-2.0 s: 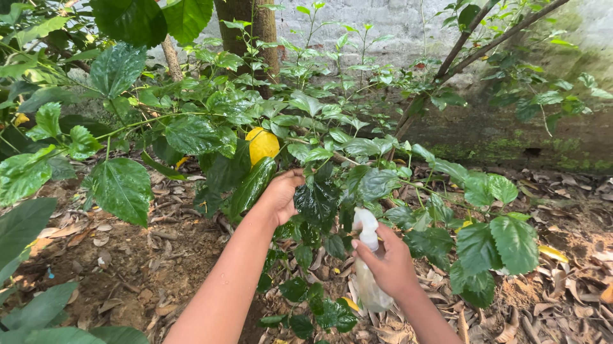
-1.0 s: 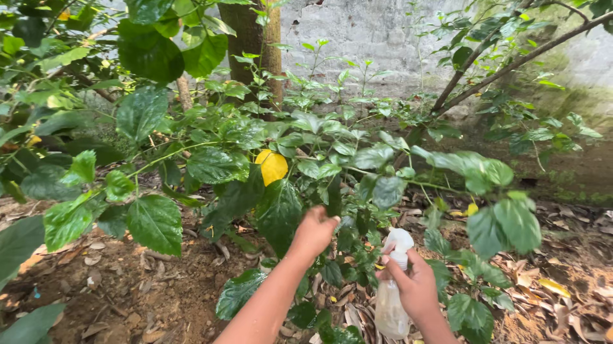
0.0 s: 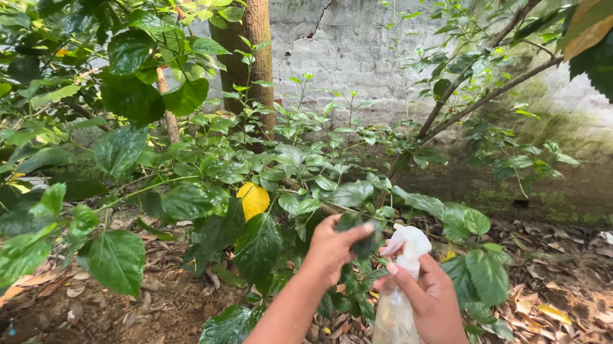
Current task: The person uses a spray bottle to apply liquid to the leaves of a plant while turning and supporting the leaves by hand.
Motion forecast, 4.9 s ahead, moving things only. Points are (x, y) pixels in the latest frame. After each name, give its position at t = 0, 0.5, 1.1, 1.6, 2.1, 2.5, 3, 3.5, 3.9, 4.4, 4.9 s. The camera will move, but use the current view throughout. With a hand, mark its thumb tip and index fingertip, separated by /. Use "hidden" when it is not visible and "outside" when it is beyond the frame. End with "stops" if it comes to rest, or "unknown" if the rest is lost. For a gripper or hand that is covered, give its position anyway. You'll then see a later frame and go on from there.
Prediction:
clear spray bottle with white trigger: (398, 296) (411, 311) (412, 324) (421, 343) outside outside (409, 309) (401, 294) (398, 287) (400, 303) (405, 306)
leafy green hibiscus branch: (465, 234) (463, 240) (467, 249) (468, 248) (473, 250) (475, 252) (471, 233) (468, 237) (465, 236) (470, 238) (470, 237)
left hand: (369, 227)/(355, 219) (375, 262)/(373, 236) (369, 270)/(379, 241) (366, 266)/(380, 242) (365, 266)/(379, 240) (366, 265)/(380, 238) (348, 228)/(360, 232) (354, 241)/(354, 224) (354, 244)/(358, 227) (353, 245)/(362, 239) (351, 241)/(359, 228)
right hand: (396, 268)/(392, 249) (402, 282)/(398, 265) (400, 293)/(397, 284) (405, 306)/(403, 292) (407, 321)/(405, 298) (409, 326)/(408, 309) (387, 274)/(388, 257) (378, 255)/(380, 249) (378, 249)/(378, 246) (377, 269)/(375, 261) (384, 268)/(383, 263)

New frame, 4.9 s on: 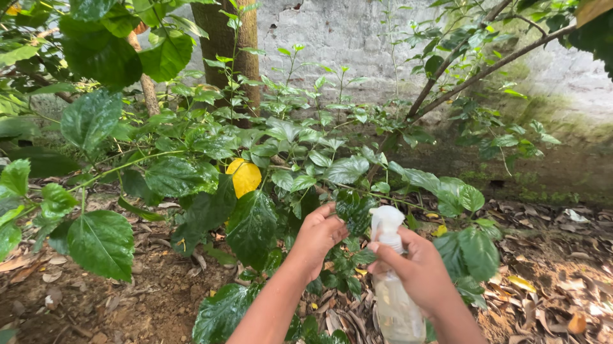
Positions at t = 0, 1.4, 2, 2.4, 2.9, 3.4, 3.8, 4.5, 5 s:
clear spray bottle with white trigger: (395, 282) (389, 248) (383, 257) (373, 255) (389, 244) (382, 258) (421, 218) (431, 225) (406, 235)
left hand: (342, 220)/(349, 207) (313, 194)/(325, 191) (307, 193)/(321, 189) (309, 195)/(321, 194) (307, 196)/(318, 196) (319, 219)/(319, 207) (330, 225)/(338, 221) (353, 181)/(344, 182) (352, 207)/(334, 166)
right hand: (375, 246)/(373, 241) (373, 209)/(368, 209) (363, 223)/(357, 219) (356, 218)/(352, 212) (375, 208)/(373, 205) (362, 222)/(358, 214) (403, 176)/(398, 165) (394, 185)/(392, 179) (375, 206)/(378, 192)

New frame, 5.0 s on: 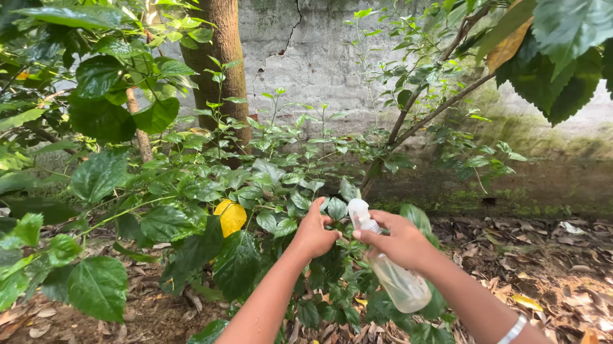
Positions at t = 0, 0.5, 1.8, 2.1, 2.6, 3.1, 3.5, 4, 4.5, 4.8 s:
clear spray bottle with white trigger: (390, 262) (384, 261) (391, 268) (391, 270) (389, 263) (394, 256) (430, 277) (457, 275) (504, 299) (523, 310)
left hand: (340, 236)/(320, 197) (336, 244)/(323, 210) (335, 242)/(324, 225) (330, 235)/(321, 224) (329, 235)/(322, 226) (329, 238)/(321, 225) (340, 237)/(322, 205) (388, 255)/(391, 237) (391, 250)/(388, 249) (386, 243)/(380, 239)
right hand: (357, 235)/(361, 221) (354, 234)/(362, 222) (365, 240)/(366, 225) (364, 245)/(363, 237) (365, 237)/(365, 227) (376, 226)/(371, 224) (402, 246)/(395, 242) (430, 243)/(415, 240) (475, 267)/(457, 261) (497, 280)/(477, 273)

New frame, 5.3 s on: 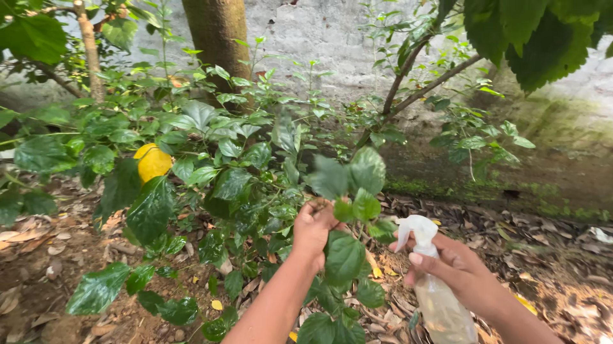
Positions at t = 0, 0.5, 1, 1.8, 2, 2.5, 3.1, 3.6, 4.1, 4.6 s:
clear spray bottle with white trigger: (437, 290) (398, 264) (392, 261) (383, 248) (383, 244) (389, 233) (398, 240) (397, 272) (395, 268) (410, 275)
leafy green hibiscus branch: (354, 220) (342, 239) (340, 246) (338, 249) (338, 249) (339, 248) (340, 244) (342, 239) (343, 239) (344, 232)
left hand: (333, 207)/(328, 205) (325, 223)/(323, 219) (318, 226)/(323, 227) (320, 226)/(325, 231) (320, 228)/(325, 233) (321, 227)/(326, 231) (322, 224)/(325, 230) (322, 223)/(327, 225) stops
right hand: (414, 255)/(400, 244) (377, 232)/(366, 224) (364, 230)/(360, 222) (354, 220)/(355, 218) (358, 215)/(355, 214) (369, 203)/(363, 199) (376, 210)/(375, 210) (369, 249)/(370, 239) (370, 243)/(370, 234) (389, 249)/(389, 244)

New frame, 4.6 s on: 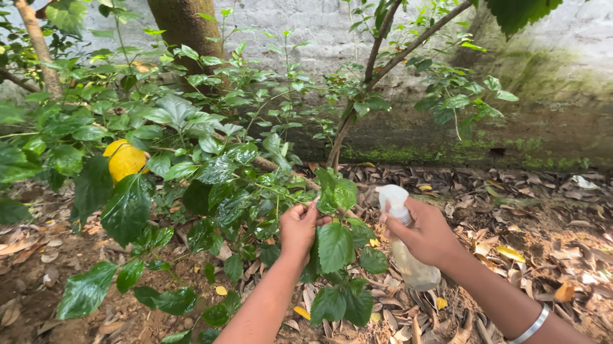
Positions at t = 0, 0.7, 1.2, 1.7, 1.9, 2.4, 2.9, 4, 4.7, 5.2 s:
clear spray bottle with white trigger: (408, 243) (408, 261) (411, 256) (402, 256) (391, 248) (390, 243) (400, 243) (403, 256) (412, 256) (430, 266)
leafy green hibiscus branch: (338, 208) (337, 201) (340, 188) (341, 186) (340, 185) (340, 188) (342, 186) (341, 178) (340, 174) (338, 172)
left hand: (315, 202)/(321, 202) (316, 196)/(320, 193) (323, 187)/(323, 177) (321, 182)/(322, 173) (320, 183)/(322, 173) (323, 182)/(324, 173) (323, 185)/(324, 173) (325, 178)/(325, 168) (323, 173)/(324, 167) (323, 173)/(323, 166)
right hand: (385, 220)/(385, 215) (382, 243)/(383, 235) (383, 237)/(386, 228) (374, 240)/(381, 230) (363, 232)/(368, 219) (360, 225)/(364, 202) (373, 226)/(372, 217) (374, 244)/(375, 234) (387, 242)/(391, 236) (400, 244)/(402, 240)

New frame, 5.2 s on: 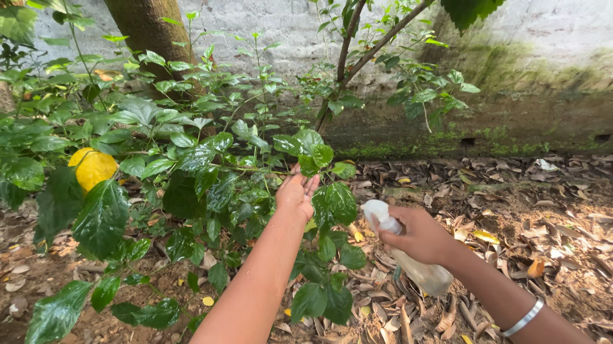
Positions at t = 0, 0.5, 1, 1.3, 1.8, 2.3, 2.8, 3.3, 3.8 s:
clear spray bottle with white trigger: (409, 252) (406, 239) (393, 227) (394, 224) (389, 227) (370, 208) (372, 201) (375, 197) (378, 195)
leafy green hibiscus branch: (316, 170) (316, 175) (314, 185) (313, 189) (317, 192) (319, 201) stops
left hand: (301, 172)/(301, 165) (299, 174)/(301, 169) (298, 180)/(302, 173) (298, 186)/(302, 178) (299, 187)/(305, 178) (297, 196)/(299, 190) stops
right hand: (380, 234)/(381, 231) (382, 217)/(384, 214) (370, 202)/(372, 198) (372, 199)/(371, 192) (368, 204)/(368, 196) (345, 187)/(347, 182) (347, 182)/(349, 177) (353, 177)/(351, 170) (356, 174)/(355, 168)

